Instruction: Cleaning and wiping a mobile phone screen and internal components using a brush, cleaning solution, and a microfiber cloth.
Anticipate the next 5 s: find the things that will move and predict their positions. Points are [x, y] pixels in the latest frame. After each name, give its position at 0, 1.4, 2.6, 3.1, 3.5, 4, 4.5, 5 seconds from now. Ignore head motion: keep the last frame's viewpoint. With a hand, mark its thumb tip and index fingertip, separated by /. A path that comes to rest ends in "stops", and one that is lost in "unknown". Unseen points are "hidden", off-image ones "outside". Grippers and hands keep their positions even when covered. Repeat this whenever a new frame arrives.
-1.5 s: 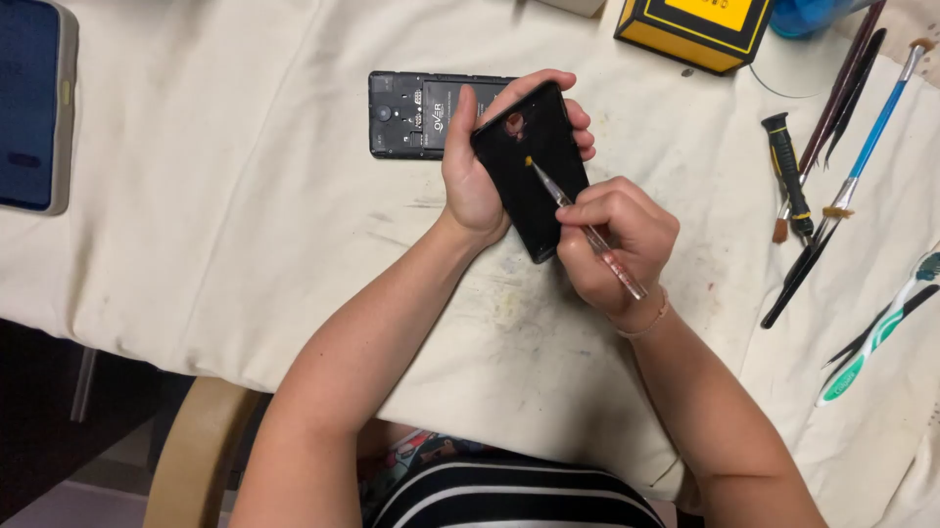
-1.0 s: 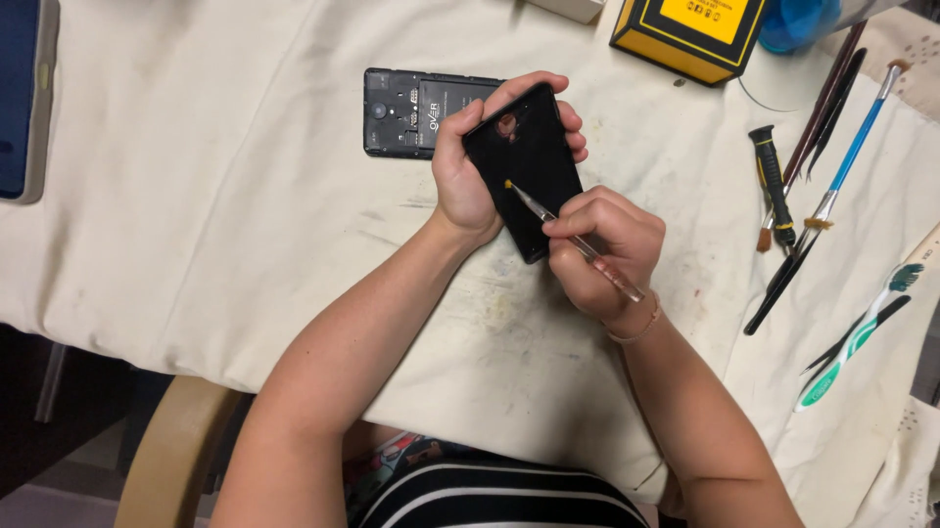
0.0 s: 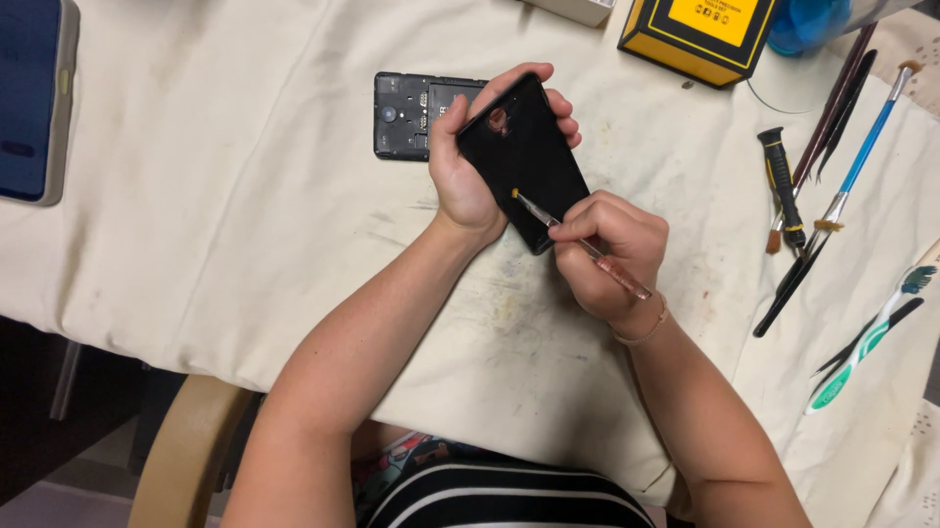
small brush with clear pink handle: [580, 243] [589, 223] [612, 231] [618, 229] [608, 228] [606, 240] stops
right hand: [570, 234]/[560, 243] [583, 211]/[571, 221] [596, 223]/[574, 213] [597, 220]/[574, 212] [590, 219]/[571, 210] [591, 233]/[565, 223] [586, 240]/[562, 231] [591, 238]/[568, 230]

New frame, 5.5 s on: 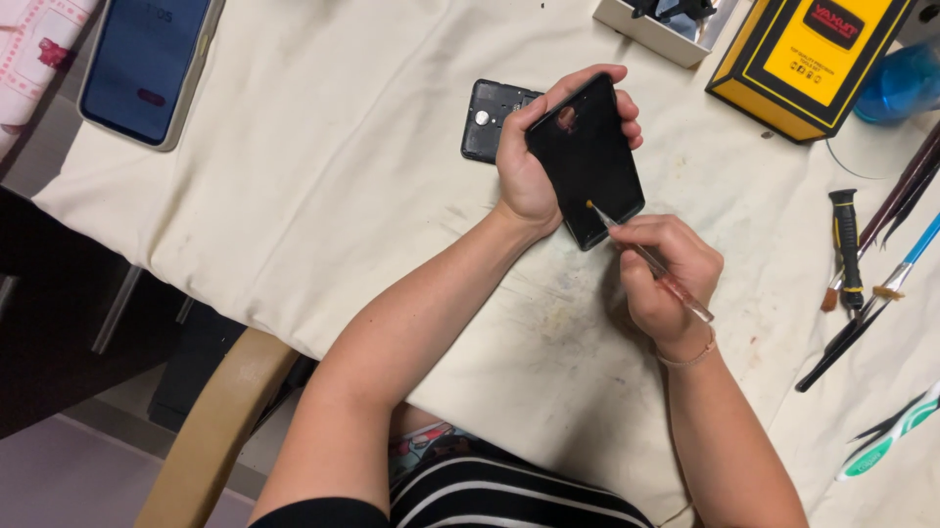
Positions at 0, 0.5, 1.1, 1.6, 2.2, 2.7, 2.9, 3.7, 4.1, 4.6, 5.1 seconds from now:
small brush with clear pink handle: [649, 260] [647, 255] [655, 265] [662, 256] [671, 250] [672, 253] [672, 253] [702, 229] [674, 242] [664, 250] [653, 250]
right hand: [632, 249]/[616, 237] [625, 242]/[611, 234] [638, 259]/[615, 251] [644, 248]/[624, 235] [658, 239]/[640, 224] [665, 247]/[648, 233] [668, 244]/[649, 235] [670, 214]/[658, 213] [641, 230]/[628, 236] [637, 231]/[620, 237] [620, 240]/[608, 251]

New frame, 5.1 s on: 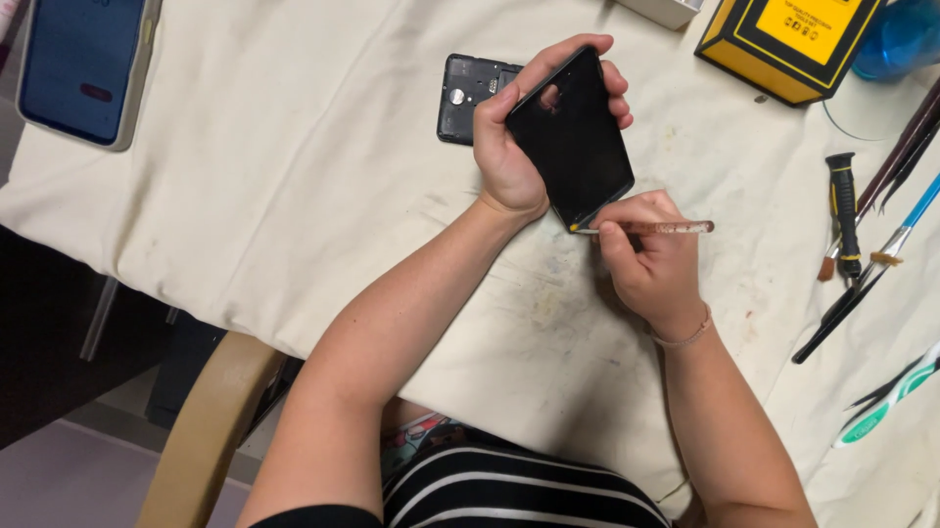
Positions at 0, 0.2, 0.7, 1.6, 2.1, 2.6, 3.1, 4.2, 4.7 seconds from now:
black phone back cover: [571, 138] [570, 137] [600, 179] [606, 188] [592, 172] [556, 134] [623, 97] [566, 84] [567, 78]
small brush with clear pink handle: [642, 227] [644, 232] [632, 236] [652, 227] [661, 241] [630, 261] [745, 200] [666, 219] [662, 227]
left hand: [515, 84]/[607, 47] [514, 86]/[604, 46] [570, 116]/[650, 105] [582, 127]/[666, 115] [557, 108]/[640, 87] [490, 77]/[586, 35] [462, 61]/[579, 38] [496, 67]/[638, 77] [498, 65]/[638, 83]
right hand: [608, 218]/[595, 231] [605, 218]/[588, 226] [610, 219]/[592, 205] [644, 203]/[623, 187] [649, 220]/[620, 225] [596, 251]/[580, 273] [685, 166]/[721, 175] [645, 196]/[635, 171] [643, 202]/[624, 184]

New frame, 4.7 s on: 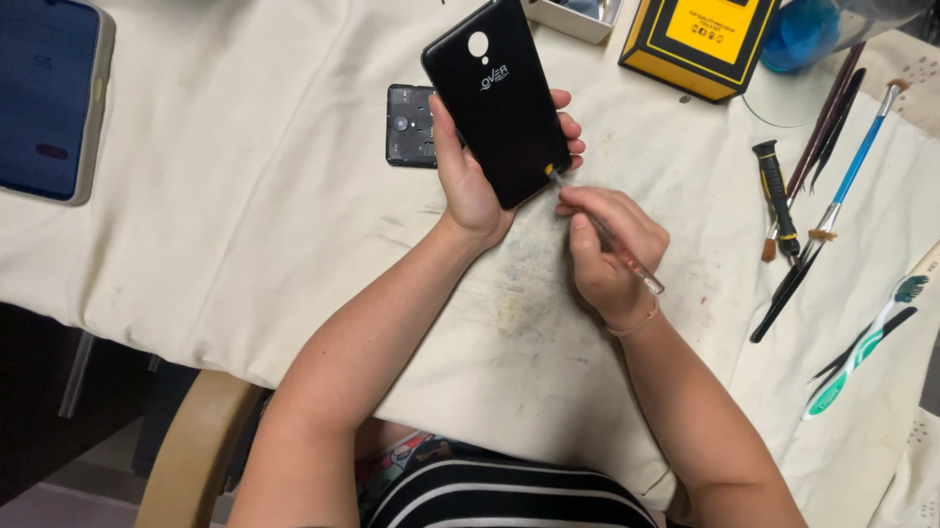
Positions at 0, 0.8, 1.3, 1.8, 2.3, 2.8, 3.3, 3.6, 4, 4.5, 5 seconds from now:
small brush with clear pink handle: [605, 232] [597, 241] [587, 254] [568, 260] [571, 252] [581, 248] [601, 235] [620, 224] [623, 213] [601, 209] [600, 208]
right hand: [585, 209]/[565, 194] [576, 218]/[557, 208] [560, 234]/[540, 231] [546, 241]/[523, 241] [549, 232]/[529, 226] [553, 226]/[534, 224] [574, 213]/[558, 212] [595, 204]/[577, 194] [599, 195]/[605, 193] [598, 209]/[581, 197] [597, 211]/[582, 195]

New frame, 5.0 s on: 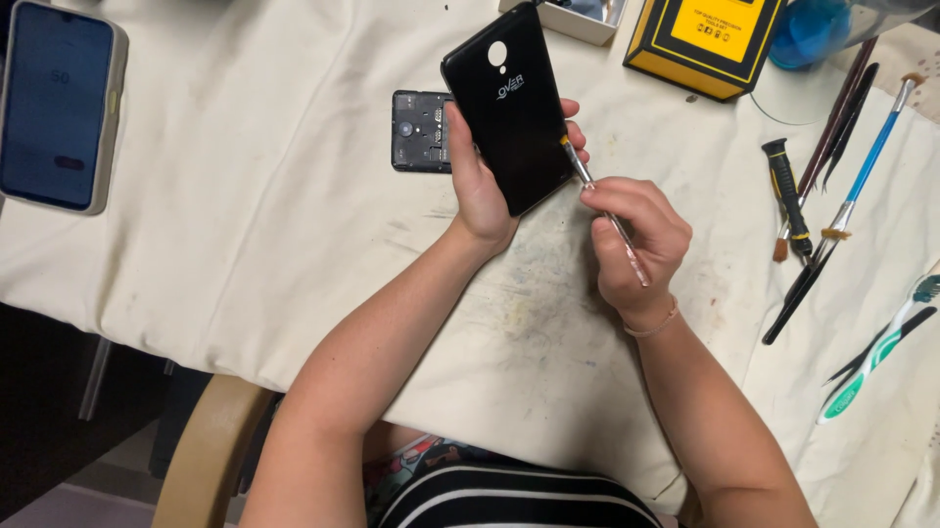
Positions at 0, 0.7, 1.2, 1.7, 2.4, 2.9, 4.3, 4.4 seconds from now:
black phone back cover: [510, 109] [502, 109] [510, 109] [514, 111] [532, 117] [538, 116] [549, 128] [546, 125]
small brush with clear pink handle: [605, 211] [586, 235] [570, 244] [571, 233] [607, 223] [604, 227] [618, 210] [621, 225]
left hand: [447, 107]/[572, 113] [442, 104]/[572, 107] [451, 104]/[577, 113] [455, 108]/[579, 115] [474, 114]/[590, 119] [478, 111]/[592, 121] [486, 120]/[599, 130] [488, 118]/[599, 127]
right hand: [602, 214]/[586, 198] [586, 235]/[566, 223] [570, 245]/[547, 235] [571, 236]/[552, 219] [607, 225]/[587, 210] [601, 229]/[585, 215] [608, 214]/[595, 196] [608, 222]/[597, 209]

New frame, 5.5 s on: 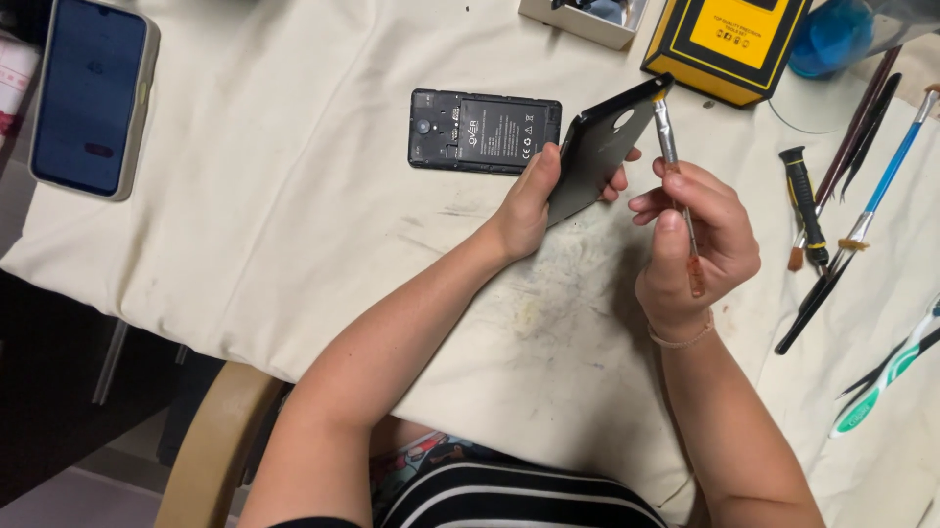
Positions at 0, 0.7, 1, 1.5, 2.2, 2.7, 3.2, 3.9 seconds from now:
black phone back cover: [599, 150] [613, 173] [624, 242] [631, 278] [637, 297] stops
small brush with clear pink handle: [679, 195] [738, 186] outside outside [638, 201] [712, 242] [730, 256] [741, 260]
clear spray bottle of blue cleaner: [850, 31] [850, 31] [850, 31] outside [540, 187] [557, 224] [572, 227] [576, 229]
left hand: [553, 137]/[626, 175] [566, 155]/[617, 179] [624, 214]/[590, 234] [634, 225]/[594, 213] [610, 224]/[577, 121] [625, 221]/[563, 201] [633, 230]/[570, 212] [631, 228]/[571, 213]
right hand: [672, 213]/[668, 183] [743, 231]/[735, 180] [863, 109]/[930, 105] [852, 29]/[936, 46] [530, 224]/[591, 236] [676, 224]/[702, 183] [670, 216]/[681, 212] [681, 221]/[687, 216]

